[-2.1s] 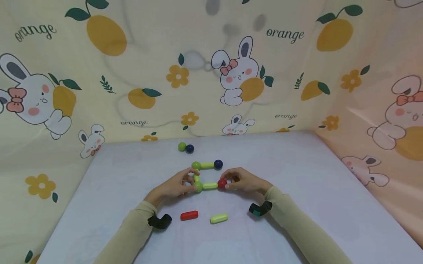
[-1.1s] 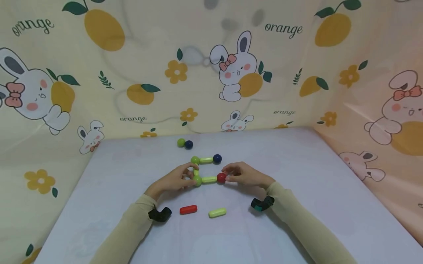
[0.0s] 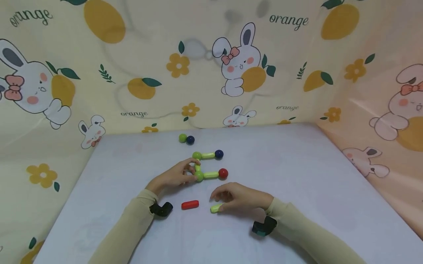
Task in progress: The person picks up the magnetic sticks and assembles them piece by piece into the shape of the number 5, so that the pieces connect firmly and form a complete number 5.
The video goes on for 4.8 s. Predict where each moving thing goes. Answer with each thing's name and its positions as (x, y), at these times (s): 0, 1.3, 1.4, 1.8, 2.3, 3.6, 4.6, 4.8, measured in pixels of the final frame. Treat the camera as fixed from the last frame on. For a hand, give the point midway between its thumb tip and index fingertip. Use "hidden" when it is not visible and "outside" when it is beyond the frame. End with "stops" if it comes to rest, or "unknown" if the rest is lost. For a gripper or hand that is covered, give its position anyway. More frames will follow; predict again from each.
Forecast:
light green magnetic stick: (217, 208) (219, 204) (219, 204) (221, 199) (224, 193) (226, 188) stops
right hand: (219, 204) (220, 206) (220, 205) (223, 201) (226, 195) (229, 186) stops

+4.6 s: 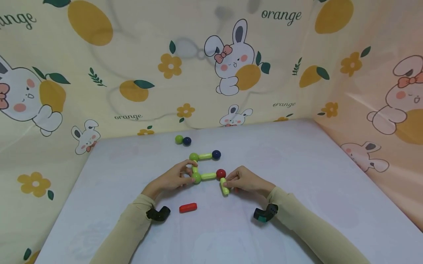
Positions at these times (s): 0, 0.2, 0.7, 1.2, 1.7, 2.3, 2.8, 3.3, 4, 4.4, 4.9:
left hand: (200, 173) (200, 173) (200, 173) (200, 173) (200, 173) (200, 173) (200, 173) (199, 172) (187, 154) (183, 142) (182, 137)
right hand: (227, 186) (227, 185) (227, 184) (227, 184) (228, 180) (229, 168) (225, 168) (225, 171) stops

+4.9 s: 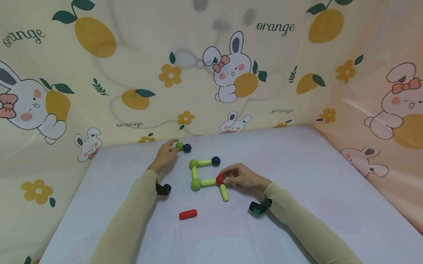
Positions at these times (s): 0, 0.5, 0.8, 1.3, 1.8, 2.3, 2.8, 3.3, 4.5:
green magnetic ball: (180, 146) (178, 147) (176, 149) (177, 155) (192, 166) (195, 170) (202, 176) (207, 181) (229, 205)
left hand: (182, 144) (183, 147) (182, 148) (183, 154) (199, 166) (202, 170) (209, 177) (214, 182) (235, 206)

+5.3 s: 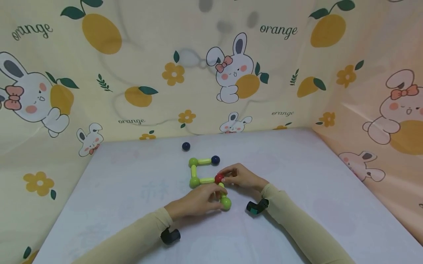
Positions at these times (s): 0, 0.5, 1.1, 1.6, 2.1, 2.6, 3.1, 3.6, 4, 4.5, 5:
red magnetic stick: (186, 211) (186, 211) (186, 211) (188, 210) (201, 206) (211, 205) stops
left hand: (229, 201) (213, 191) (194, 203) (196, 209) (209, 206) (219, 204) (219, 204) (211, 192) (195, 169) (187, 156) (187, 150)
right hand: (223, 178) (226, 175) (228, 193) (228, 202) stops

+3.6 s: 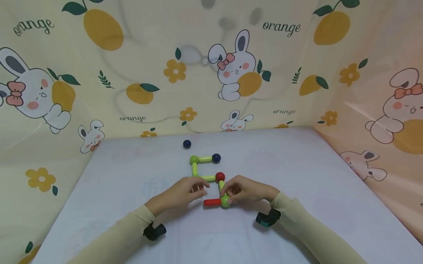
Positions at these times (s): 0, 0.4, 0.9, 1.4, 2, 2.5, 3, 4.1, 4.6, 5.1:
dark blue magnetic ball: (187, 144) (187, 144) (187, 144) (187, 144) (187, 144) (187, 144) (185, 147) (182, 153) (182, 163) (186, 182)
left hand: (212, 190) (196, 167) (188, 154) (188, 148) (188, 142) (192, 142) (190, 146) (188, 152) (188, 162) (192, 182)

